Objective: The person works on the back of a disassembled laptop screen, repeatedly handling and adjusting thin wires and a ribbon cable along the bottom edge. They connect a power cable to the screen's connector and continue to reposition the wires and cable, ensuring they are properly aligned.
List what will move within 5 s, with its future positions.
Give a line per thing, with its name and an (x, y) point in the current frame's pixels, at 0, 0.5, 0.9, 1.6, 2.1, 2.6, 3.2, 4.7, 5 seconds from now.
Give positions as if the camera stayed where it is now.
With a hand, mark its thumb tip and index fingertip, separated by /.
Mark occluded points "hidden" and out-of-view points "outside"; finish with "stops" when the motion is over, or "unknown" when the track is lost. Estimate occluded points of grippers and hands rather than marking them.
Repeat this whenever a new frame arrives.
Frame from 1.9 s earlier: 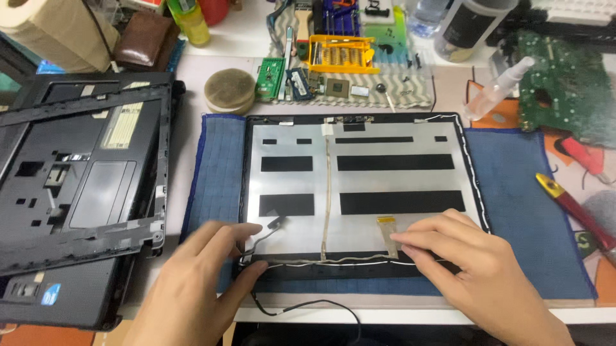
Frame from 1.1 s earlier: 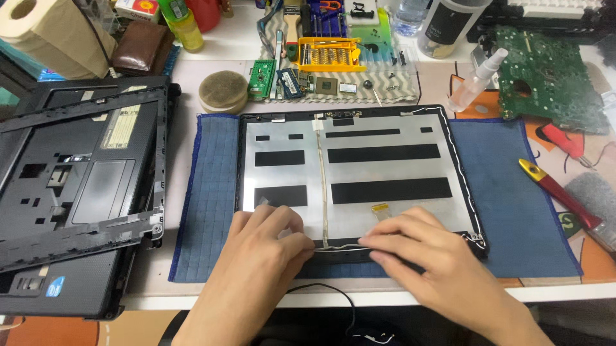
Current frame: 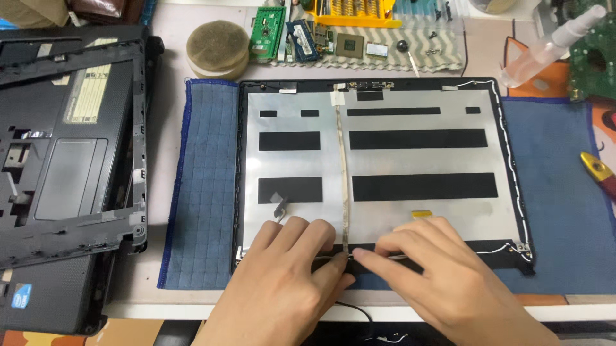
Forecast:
grey display ribbon cable with yellow connector: (346, 252) (346, 251) (368, 249) (387, 249) (393, 252) (385, 253) (384, 253) (393, 254) (395, 254)
left hand: (356, 272)/(335, 262) (333, 265)/(339, 251) (347, 263)/(352, 249) (368, 256)/(367, 250) (371, 267)/(379, 248) (402, 274)/(397, 249) (401, 288)/(396, 248) (432, 285)/(422, 247) (432, 289)/(428, 245)
right hand: (386, 267)/(361, 255) (388, 259)/(372, 247) (414, 251)/(396, 236) (428, 247)/(430, 259) (436, 231)/(427, 237) (440, 246)/(439, 241) (428, 238)/(423, 201) (445, 227)/(418, 199) (429, 224)/(435, 219)

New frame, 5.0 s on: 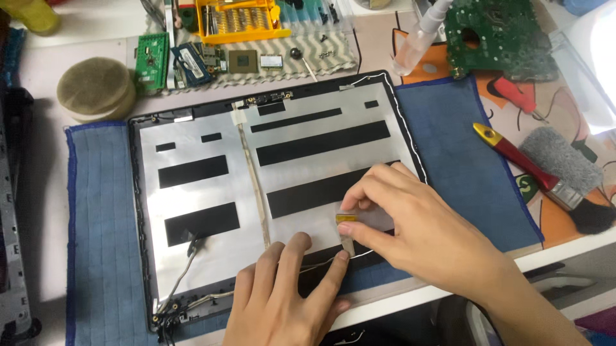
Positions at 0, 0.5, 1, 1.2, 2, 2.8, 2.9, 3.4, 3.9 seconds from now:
grey display ribbon cable with yellow connector: (316, 266) (316, 270) (313, 268) (313, 267) (314, 276) (308, 274) (307, 273) (322, 273) (263, 295)
left hand: (353, 292)/(343, 249) (352, 287)/(343, 254) (348, 298)/(342, 258) (344, 302)/(338, 264) (341, 307)/(335, 270) (339, 306)/(324, 266) (336, 305)/(321, 266) (332, 313)/(315, 269) (171, 308)/(149, 316)
right hand: (342, 227)/(349, 220) (345, 223)/(338, 217) (362, 236)/(341, 223) (371, 238)/(341, 223) (378, 289)/(353, 272) (376, 282)/(367, 293) (375, 286)/(368, 296) (367, 290)/(357, 292) (321, 311)/(311, 300)

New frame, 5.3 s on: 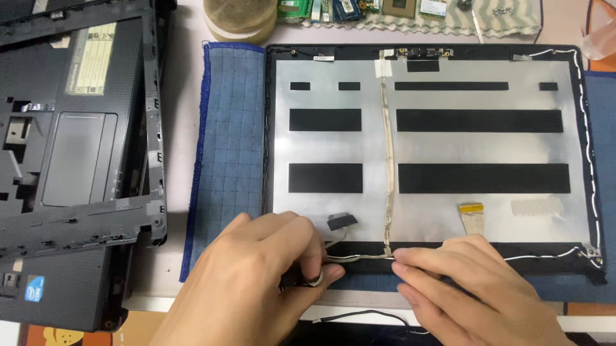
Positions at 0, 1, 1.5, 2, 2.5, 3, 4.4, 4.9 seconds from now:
grey display ribbon cable with yellow connector: (387, 256) (362, 260) (387, 251) (353, 251) (352, 252) (354, 252) (333, 252) (333, 253)
left hand: (333, 271)/(300, 273) (328, 282)/(311, 280) (307, 265)/(301, 239) (290, 262)/(286, 241) (290, 271)/(286, 251) (290, 279)/(295, 227) (249, 296)/(239, 299) (250, 300)/(242, 287)
right hand: (403, 294)/(390, 266) (386, 288)/(367, 266) (381, 291)/(360, 261) (383, 288)/(345, 263) (375, 291)/(341, 262) (384, 281)/(330, 254) outside/(315, 262) (348, 329)/(318, 261)

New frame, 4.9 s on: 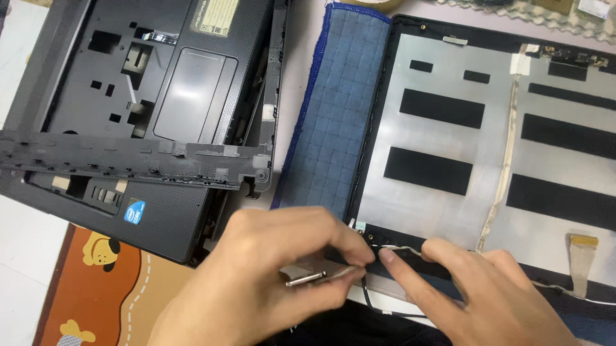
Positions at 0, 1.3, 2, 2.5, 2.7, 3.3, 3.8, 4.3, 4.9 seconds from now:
grey display ribbon cable with yellow connector: (409, 250) (411, 252) (415, 254) (413, 253) (413, 252) (470, 265) (381, 240) (364, 228) (366, 216)
black-sleeved antenna wire with white ends: (404, 315) (404, 315) (404, 315) (404, 315) (404, 315) (404, 315) outside (247, 281) (272, 257)
left hand: (363, 279)/(361, 265) (364, 294)/(390, 293) (362, 252)/(378, 233) (358, 223)/(407, 199) (351, 214)/(400, 175) (331, 276)/(323, 196) (345, 291)/(346, 270) (325, 233)/(334, 232) (328, 224)/(333, 220)
right hand: (408, 328)/(391, 254) (426, 298)/(390, 255) outside/(385, 265) (407, 322)/(385, 261) (407, 322)/(383, 259) (409, 339)/(405, 302) (390, 294)/(391, 284) (363, 295)/(358, 276) (348, 262)/(349, 259)

